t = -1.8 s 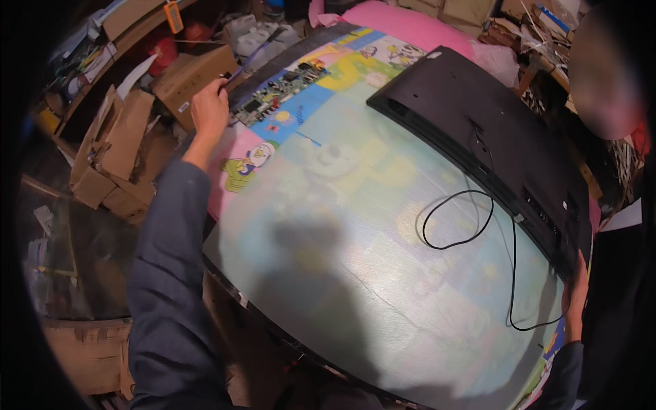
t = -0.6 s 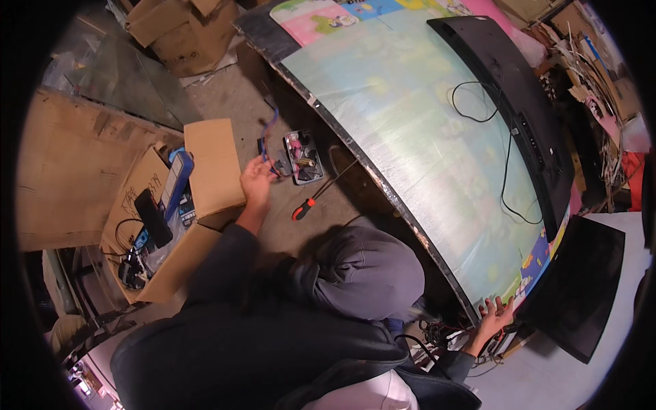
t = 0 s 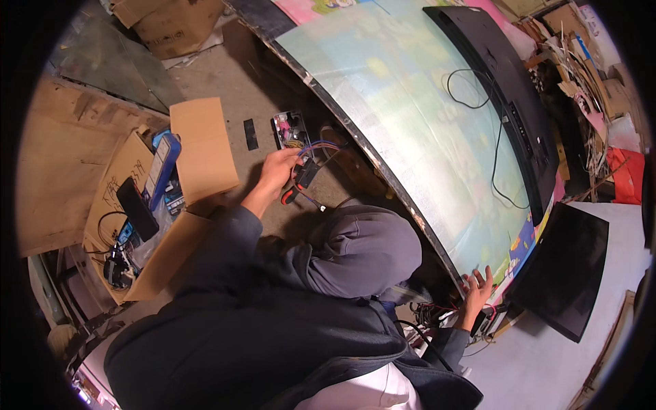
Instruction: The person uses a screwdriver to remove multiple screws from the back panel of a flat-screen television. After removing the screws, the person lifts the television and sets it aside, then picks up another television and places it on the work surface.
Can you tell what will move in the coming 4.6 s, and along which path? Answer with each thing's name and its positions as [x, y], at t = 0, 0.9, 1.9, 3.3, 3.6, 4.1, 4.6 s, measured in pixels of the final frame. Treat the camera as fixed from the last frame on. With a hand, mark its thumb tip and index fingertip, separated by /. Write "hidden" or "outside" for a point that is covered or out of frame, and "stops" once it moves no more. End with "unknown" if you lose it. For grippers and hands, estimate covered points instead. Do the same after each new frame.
bundle of blue and red wires with connectors: [312, 161] [345, 166] [352, 171] hidden hidden hidden hidden
left hand: [297, 155]/[302, 152] [339, 140]/[341, 141] [342, 146]/[344, 144] [346, 158]/[344, 158] [345, 161]/[344, 158] [351, 149]/[326, 160] [409, 227]/[381, 229]
right hand: [472, 277]/[488, 267] [465, 285]/[478, 275] [462, 284]/[471, 273] [452, 273]/[463, 267] [446, 292]/[453, 288] [391, 321]/[396, 325] [391, 337]/[391, 342]

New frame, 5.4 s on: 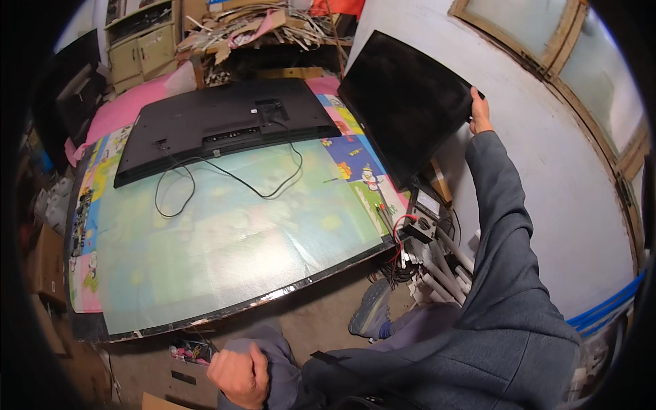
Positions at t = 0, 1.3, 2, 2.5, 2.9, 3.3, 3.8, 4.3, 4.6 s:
black flat-screen television with ribbed back: [406, 102] [404, 102] [383, 155] [369, 139] [372, 144] [341, 170] [302, 187] [273, 180] [259, 180]
left hand: [253, 347]/[250, 369] [252, 351]/[246, 375] [401, 246]/[381, 193] [419, 178]/[383, 124] [420, 195]/[400, 138] [390, 260]/[350, 196] [360, 321]/[286, 259] [272, 310]/[166, 253] [220, 249]/[135, 143]
right hand: [472, 86]/[470, 92] [457, 49]/[467, 65] [424, 102]/[434, 124] [408, 160]/[420, 166] [385, 198]/[383, 201] [388, 190]/[382, 195] [372, 198]/[363, 202] [405, 215]/[434, 207] [406, 217]/[430, 200]

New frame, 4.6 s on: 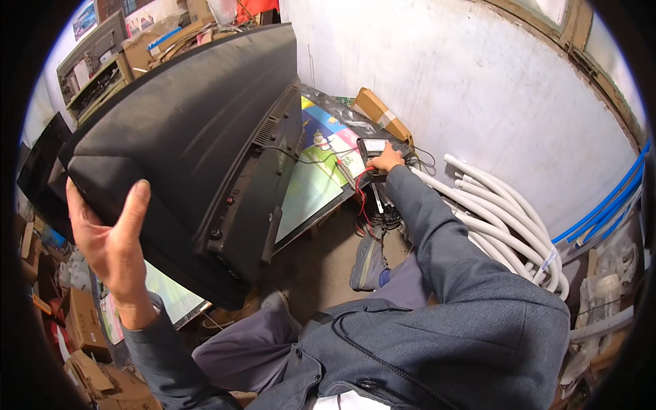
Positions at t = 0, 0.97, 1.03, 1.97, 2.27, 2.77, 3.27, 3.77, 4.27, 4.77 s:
black flat-screen television with ribbed back: [210, 169] [196, 171] [197, 169] [185, 190] [171, 202] [172, 197] [197, 201] [212, 222] [227, 231] [236, 246]
analog multimeter with test leads: [376, 154] [361, 148] [361, 147] [366, 150] stops
left hand: [136, 180]/[103, 151] [107, 162]/[91, 140] [108, 166]/[91, 144] [82, 228]/[58, 197] [57, 281]/[32, 239] unknown
right hand: [369, 165]/[390, 143] [363, 160]/[369, 138] [358, 154]/[366, 134] [296, 161]/[270, 180] [288, 171]/[254, 185] [284, 182]/[267, 183] [291, 209]/[285, 209] [290, 224]/[284, 228] [298, 236]/[294, 239] [309, 248]/[303, 254]

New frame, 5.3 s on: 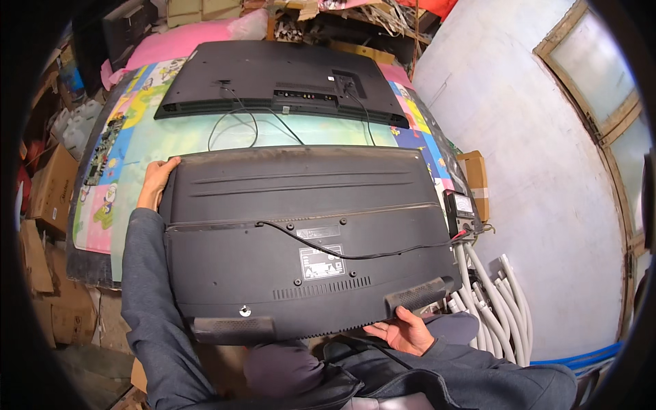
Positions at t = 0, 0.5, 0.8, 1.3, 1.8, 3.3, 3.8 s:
black flat-screen television with ribbed back: [308, 238] [310, 248] [308, 232] [294, 206] [286, 195] stops
left hand: [178, 158]/[175, 169] [185, 164]/[177, 174] [184, 158]/[175, 168] [178, 161]/[173, 161] [241, 270]/[237, 241] [363, 336]/[364, 327] [357, 336]/[359, 322]
right hand: [397, 306]/[379, 303] [405, 316]/[377, 319] [400, 295]/[375, 300] [376, 260]/[355, 265] [371, 249]/[347, 262] [422, 243]/[418, 239] [433, 257]/[432, 256]

